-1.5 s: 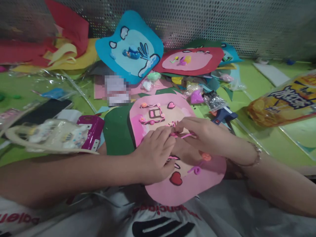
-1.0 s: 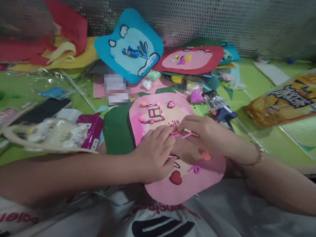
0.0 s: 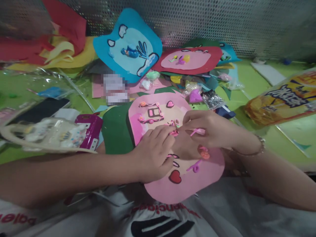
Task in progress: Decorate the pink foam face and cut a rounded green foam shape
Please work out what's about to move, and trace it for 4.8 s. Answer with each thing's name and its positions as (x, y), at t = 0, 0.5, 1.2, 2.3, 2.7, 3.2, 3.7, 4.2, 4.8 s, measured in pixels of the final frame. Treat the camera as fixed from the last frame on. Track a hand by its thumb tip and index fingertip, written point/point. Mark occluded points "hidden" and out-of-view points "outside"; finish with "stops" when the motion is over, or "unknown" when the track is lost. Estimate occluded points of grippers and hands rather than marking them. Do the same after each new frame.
small clear bag of black clay: (213, 100) (213, 100) (213, 100) (213, 100) (213, 100) (213, 100) (213, 100) (213, 100) (207, 99)
thin pink clay strand: (197, 131) (186, 123) (187, 118) (184, 116) (183, 119) (174, 127) (183, 116) (184, 112) (188, 120)
left hand: (169, 156)/(174, 147) (170, 156)/(174, 146) (170, 157)/(175, 147) (170, 156)/(172, 148) (172, 158)/(175, 146) (174, 166)/(177, 149) (176, 166)/(177, 147) (178, 166)/(178, 143) (179, 165)/(181, 139)
right hand: (191, 133)/(181, 137) (178, 130)/(179, 130) (177, 128)/(184, 127) (175, 125)/(180, 125) (176, 125)/(181, 127) (179, 129)/(177, 129) (179, 121)/(179, 120) (183, 114)/(179, 113) (207, 108)/(204, 101)

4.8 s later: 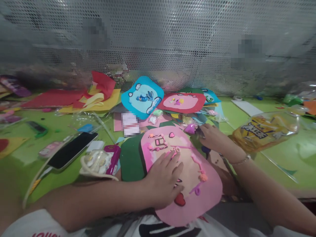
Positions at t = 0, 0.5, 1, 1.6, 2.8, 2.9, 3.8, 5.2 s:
small clear bag of black clay: (200, 130) (186, 154) (177, 155) (174, 163) (174, 158) (171, 158) (176, 166) (175, 149)
left hand: (184, 189)/(183, 165) (179, 170)/(173, 139) (175, 155)/(175, 157) (176, 160)/(176, 165) (177, 163)/(173, 163) (176, 162)/(172, 154) (174, 166)/(168, 175) (171, 148)/(171, 152)
right hand: (202, 137)/(199, 132) (193, 148)/(188, 147) (183, 147)/(180, 149) (181, 156)/(180, 155) (180, 159)/(181, 162) (180, 159)/(182, 162) (183, 165)/(184, 170) (181, 151)/(171, 150)

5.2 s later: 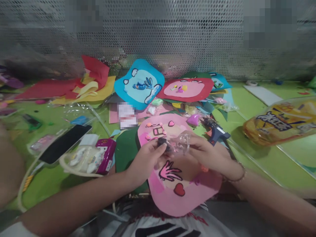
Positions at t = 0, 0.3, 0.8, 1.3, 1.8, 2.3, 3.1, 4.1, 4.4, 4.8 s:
small clear bag of black clay: (174, 145) (175, 149) (178, 153) (176, 153) (175, 154) (176, 151) (178, 152) (177, 155) (176, 155) (173, 159)
left hand: (169, 144)/(170, 147) (172, 146)/(172, 152) (173, 145)/(174, 157) (171, 145)/(173, 157) (172, 145)/(172, 155) (176, 151)/(177, 152) (176, 153)/(173, 156) (180, 158)/(173, 161) (179, 156)/(174, 158) (181, 160)/(176, 163)
right hand: (181, 147)/(169, 145) (182, 152)/(167, 143) (184, 149)/(173, 157) (181, 154)/(170, 156) (178, 160)/(173, 160) (175, 158)/(175, 158) (180, 159)/(172, 155) (185, 153)/(182, 162) (182, 155)/(177, 157) (179, 160)/(175, 164)

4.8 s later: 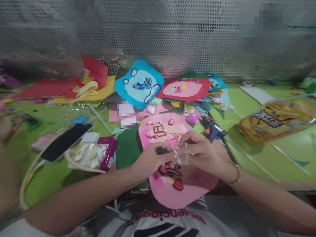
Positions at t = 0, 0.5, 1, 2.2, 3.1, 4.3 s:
small clear bag of black clay: (173, 154) (158, 140) (155, 137) (192, 118) stops
left hand: (181, 155)/(175, 159) (169, 140)/(166, 143) (165, 138)/(163, 137) (174, 144)/(177, 149) (171, 144)/(175, 152) (171, 143)/(175, 152)
right hand: (179, 155)/(175, 159) (189, 132)/(189, 135) (184, 135)/(188, 135) (198, 116)/(192, 118) (187, 128)/(188, 131) (185, 137)/(186, 133)

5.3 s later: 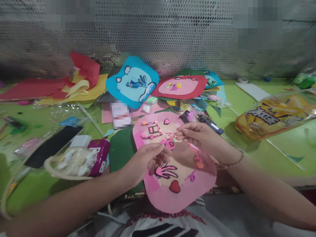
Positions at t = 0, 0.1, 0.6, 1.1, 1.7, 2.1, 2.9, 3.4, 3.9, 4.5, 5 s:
left hand: (165, 145)/(170, 155) (166, 145)/(170, 156) (166, 145)/(169, 155) (166, 145)/(169, 153) (165, 145)/(170, 155) (166, 146)/(170, 155) (166, 146)/(170, 154) (165, 145)/(170, 156) (166, 146)/(169, 155) (166, 144)/(169, 155) (169, 162)/(171, 145)
right hand: (183, 131)/(179, 131) (183, 130)/(177, 130) (184, 131)/(180, 129) (184, 132)/(186, 131) (182, 133)/(182, 128) (182, 133)/(182, 127) (183, 135)/(181, 127) (183, 128)/(186, 131) (181, 132)/(182, 130) (181, 138)/(183, 133) (181, 136)/(179, 132)

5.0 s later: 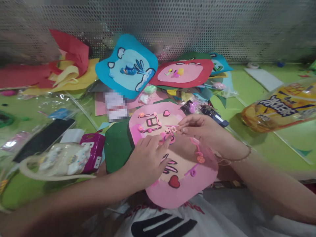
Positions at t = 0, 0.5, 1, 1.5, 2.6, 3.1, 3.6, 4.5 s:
thin pink clay strand: (177, 127) (176, 127) (176, 127) (176, 127) (176, 127) (177, 129) (174, 134) (172, 139)
left hand: (168, 157)/(171, 139) (166, 158)/(173, 143) (168, 161)/(174, 142) (169, 162)/(173, 141) stops
right hand: (182, 130)/(180, 126) (181, 132)/(178, 127) (180, 132)/(178, 127) (179, 125)/(176, 128) (178, 128)/(173, 127) (177, 131)/(175, 134) (177, 136)/(172, 137) (176, 140)/(171, 144)

